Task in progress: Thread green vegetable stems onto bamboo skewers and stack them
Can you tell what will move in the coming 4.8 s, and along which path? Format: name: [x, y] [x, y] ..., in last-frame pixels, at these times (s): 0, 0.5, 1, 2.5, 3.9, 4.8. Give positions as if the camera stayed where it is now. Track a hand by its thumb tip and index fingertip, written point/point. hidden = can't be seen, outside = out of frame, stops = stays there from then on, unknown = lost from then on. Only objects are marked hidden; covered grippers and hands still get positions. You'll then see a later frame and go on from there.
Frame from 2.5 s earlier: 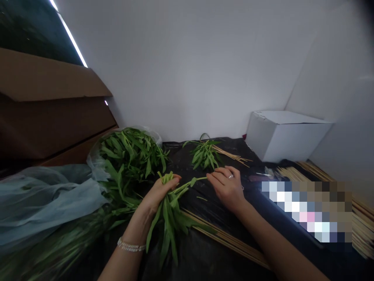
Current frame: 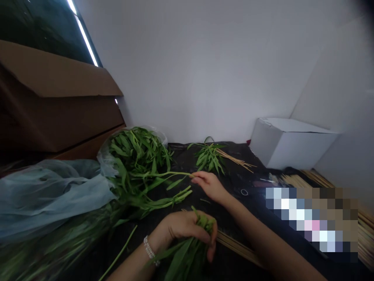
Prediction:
bunch of leafy green sprigs: [188, 250] [169, 220] [166, 208] [176, 219] [186, 241] [156, 260]
thin green vegetable stem: [161, 176] [202, 163] [198, 182] [199, 184] [223, 160] hidden
branching leafy green stalk: [158, 203] [158, 203] [158, 203] [158, 203] [158, 203] [145, 207]
left hand: [211, 244]/[214, 242] [185, 187]/[184, 191] [179, 177]/[178, 179] [188, 188]/[189, 188] [210, 246]/[209, 240] unknown
right hand: [193, 180]/[188, 179] [219, 175]/[216, 173] [222, 175]/[217, 174] [213, 183]/[209, 182] [228, 170]/[225, 167] [184, 198]/[177, 196]

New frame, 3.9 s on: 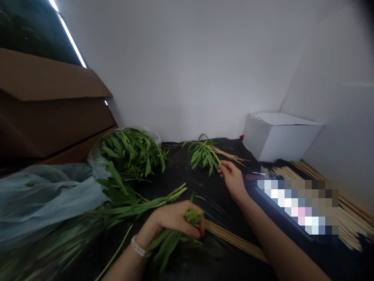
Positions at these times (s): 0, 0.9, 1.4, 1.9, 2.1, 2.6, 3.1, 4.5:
bunch of leafy green sprigs: [178, 236] [151, 257] [138, 266] [142, 222] [178, 202] [182, 201] [181, 204] [186, 208]
branching leafy green stalk: [149, 205] [135, 205] [192, 171] [205, 161] [206, 158] [204, 155] [190, 167] [190, 167]
right hand: [220, 166]/[218, 162] [179, 195]/[172, 193] [194, 183]/[196, 184] [209, 171]/[207, 171] [209, 173]/[207, 170] [207, 175]/[203, 170] [200, 184]/[200, 183] [203, 181]/[198, 178]

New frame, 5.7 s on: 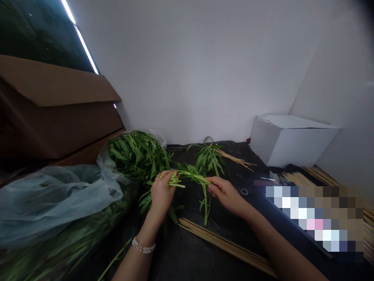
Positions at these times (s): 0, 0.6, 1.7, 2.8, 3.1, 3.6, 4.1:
bunch of leafy green sprigs: [161, 199] [163, 199] [162, 195] [170, 200] [160, 194] [179, 196] [177, 196]
branching leafy green stalk: [195, 176] [195, 177] [197, 174] [196, 185] [200, 174] [200, 181] [203, 187]
left hand: [178, 177]/[179, 173] [177, 179]/[180, 176] [161, 170]/[163, 173] [182, 187]/[185, 185] [157, 170]/[158, 170] [191, 181]/[194, 178] [197, 191]/[201, 190]
right hand: [209, 186]/[202, 185] [210, 185]/[203, 184] [213, 182]/[207, 181] [205, 190]/[198, 185] [213, 180]/[208, 178] [206, 187]/[204, 185] [205, 191]/[206, 194]

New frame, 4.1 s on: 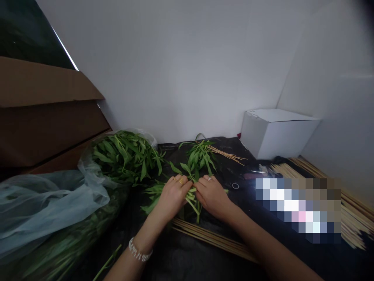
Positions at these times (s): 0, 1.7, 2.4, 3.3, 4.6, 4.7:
branching leafy green stalk: [193, 186] [180, 186] [204, 169] [194, 175] [190, 176] [190, 177]
right hand: [195, 189]/[196, 192] [181, 195]/[177, 201] [212, 168]/[212, 169] [204, 176]/[205, 176] [201, 178]/[198, 175] [203, 176]/[200, 173]

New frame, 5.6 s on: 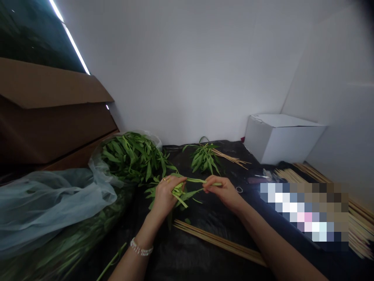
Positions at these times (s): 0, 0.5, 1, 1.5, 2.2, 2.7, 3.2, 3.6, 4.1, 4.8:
thin green vegetable stem: [113, 260] [113, 260] [113, 260] [113, 260] [113, 260] [113, 260] [113, 260] [113, 260] [113, 260] outside
branching leafy green stalk: [196, 180] [197, 183] [196, 182] [192, 183] [196, 187] [198, 188] [197, 190] [199, 175] [197, 176] outside
left hand: [183, 184]/[187, 180] [186, 184]/[188, 181] [183, 185]/[187, 182] [178, 183]/[181, 182] [190, 189]/[195, 184] [194, 193]/[198, 189] [192, 195]/[196, 192] [178, 176]/[178, 175] [169, 174]/[168, 171] [168, 164]/[168, 164]
right hand: [206, 188]/[205, 188] [204, 190]/[204, 192] [206, 187]/[202, 184] [200, 190]/[199, 185] [202, 189]/[199, 190] [200, 192]/[200, 194] [199, 194]/[198, 198] [209, 176]/[204, 179] [205, 185]/[203, 187] outside

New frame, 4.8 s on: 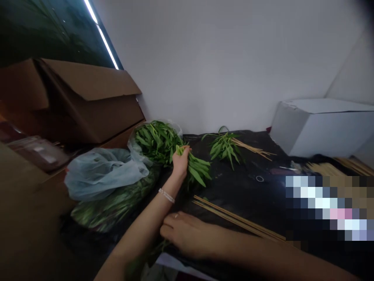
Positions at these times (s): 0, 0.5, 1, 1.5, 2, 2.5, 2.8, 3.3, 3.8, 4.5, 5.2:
bunch of leafy green sprigs: [194, 166] [196, 162] [197, 164] [180, 142] [189, 170] [179, 152] [170, 159] [196, 165] stops
thin green vegetable stem: [144, 240] [139, 263] hidden hidden hidden hidden hidden hidden hidden hidden hidden
small bundle of bamboo skewers: [238, 219] [238, 219] [238, 219] [233, 215] [267, 187] [240, 213] [261, 186] [261, 182] [265, 184] stops
single bamboo skewer: hidden hidden hidden hidden hidden hidden hidden [249, 165] [251, 186] stops
left hand: [189, 147]/[189, 147] [194, 139]/[193, 140] [192, 141]/[191, 141] [180, 132]/[180, 131] [206, 170]/[209, 171] [193, 153]/[196, 153] [190, 161]/[191, 161] [206, 157]/[207, 155] [215, 180]/[216, 178] [195, 156]/[196, 155] [201, 158]/[201, 156]
right hand: [172, 238]/[167, 238] [138, 241]/[133, 233] outside [218, 214]/[216, 212] [252, 180]/[246, 176] [231, 214]/[231, 211] [250, 187]/[249, 189] [240, 163]/[234, 155] [227, 166]/[227, 161] [223, 170]/[219, 163] [226, 172]/[218, 164]

